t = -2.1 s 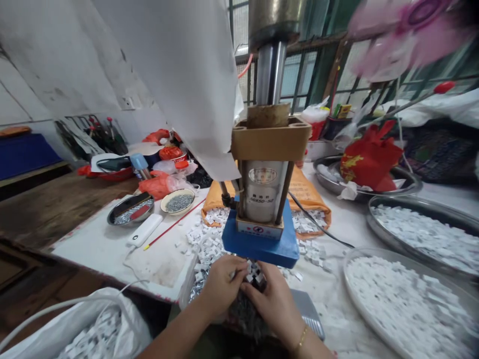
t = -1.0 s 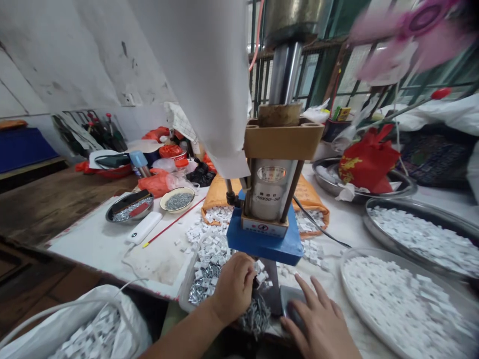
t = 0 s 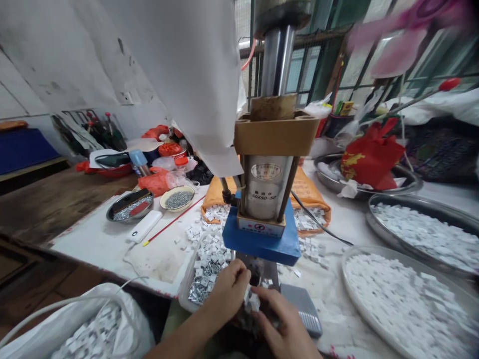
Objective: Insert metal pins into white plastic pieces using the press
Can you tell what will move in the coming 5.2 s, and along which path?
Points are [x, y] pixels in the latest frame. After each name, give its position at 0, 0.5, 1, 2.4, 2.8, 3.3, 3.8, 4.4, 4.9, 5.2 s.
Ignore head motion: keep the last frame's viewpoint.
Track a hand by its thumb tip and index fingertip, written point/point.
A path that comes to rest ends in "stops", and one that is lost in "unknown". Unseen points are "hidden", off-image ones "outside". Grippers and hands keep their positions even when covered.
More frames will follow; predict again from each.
white plastic tile assembly: [251, 298] [255, 278] [253, 275] [254, 270] stops
left hand: [247, 271]/[245, 282] [249, 268]/[251, 272] [245, 264]/[254, 264] [209, 294]/[209, 299] [215, 296]/[213, 298] [215, 281]/[219, 285] [241, 302]/[250, 302] [244, 303]/[253, 309] [246, 307]/[251, 307] [250, 305]/[255, 302]
right hand: [260, 308]/[252, 286] [259, 276]/[259, 272] [258, 272]/[258, 270] [270, 280]/[271, 272] [264, 279]/[263, 281] [249, 305]/[246, 305] [252, 298]/[249, 303] [254, 298]/[252, 305] [254, 298]/[251, 308] [251, 300]/[251, 316]

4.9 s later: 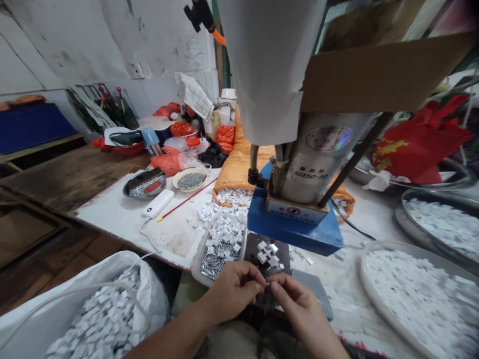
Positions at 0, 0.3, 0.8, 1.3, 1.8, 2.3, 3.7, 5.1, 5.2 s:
white square plastic piece: hidden hidden hidden [216, 253] [261, 276] [267, 278] stops
left hand: [260, 288]/[265, 289] [264, 288]/[269, 285] [218, 247]/[221, 253] [225, 252]/[226, 259] [263, 283]/[261, 273] [257, 287]/[275, 276] [259, 283]/[275, 279] [260, 285]/[274, 283] [260, 286]/[274, 283]
right hand: [269, 281]/[264, 289] [267, 283]/[265, 297] [270, 279]/[267, 288] [265, 278]/[263, 287] [265, 278]/[258, 273] [266, 276]/[262, 276] stops

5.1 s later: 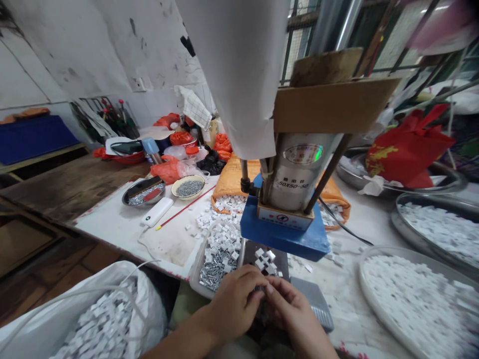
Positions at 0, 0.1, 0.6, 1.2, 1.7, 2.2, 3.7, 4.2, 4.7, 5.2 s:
left hand: [257, 294]/[271, 291] [257, 294]/[271, 291] [258, 294]/[272, 292] [257, 298]/[274, 292] [258, 298]/[276, 294] [258, 299]/[274, 294] [259, 298]/[272, 293] [259, 298]/[272, 293] [264, 294]/[279, 296] [258, 255]/[265, 256]
right hand: [264, 284]/[259, 284] [265, 284]/[259, 284] [266, 286]/[259, 284] [265, 286]/[261, 286] [266, 284]/[262, 288] [265, 285]/[263, 288] [265, 287]/[264, 291] [266, 289]/[263, 290] [266, 285]/[263, 285] [270, 267]/[271, 254]

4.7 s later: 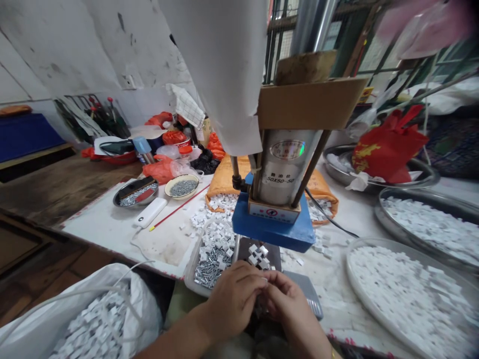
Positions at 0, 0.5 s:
left hand: [257, 288]/[271, 289] [251, 251]/[258, 252]
right hand: [259, 279]/[257, 280] [263, 262]/[264, 249]

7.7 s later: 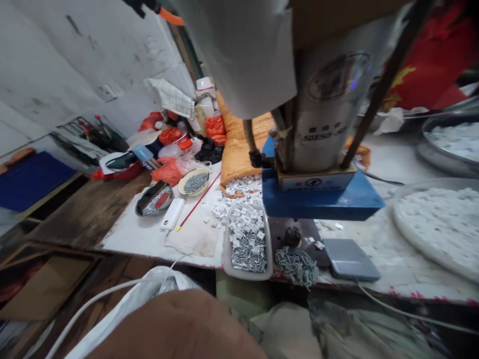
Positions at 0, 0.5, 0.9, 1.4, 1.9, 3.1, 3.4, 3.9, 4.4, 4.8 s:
white plastic tile assembly: hidden hidden [284, 268] [297, 256] [291, 255] hidden hidden hidden hidden hidden
small metal pin: hidden hidden hidden hidden hidden hidden hidden hidden [279, 246] [300, 254]

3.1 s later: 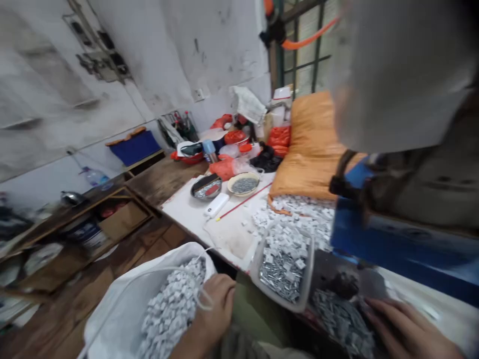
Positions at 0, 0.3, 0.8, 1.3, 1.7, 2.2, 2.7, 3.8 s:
small white cross connector: hidden hidden [350, 275] [356, 282] stops
small metal pin: hidden hidden hidden [324, 287] [354, 311] [355, 322] [342, 311] [371, 313]
left hand: [231, 290]/[239, 287] [293, 290]/[298, 292] [292, 274]/[300, 278] [314, 289]/[323, 293] [337, 308]/[349, 313] [346, 323]/[355, 326] [348, 307]/[342, 309] [357, 309]/[371, 318]

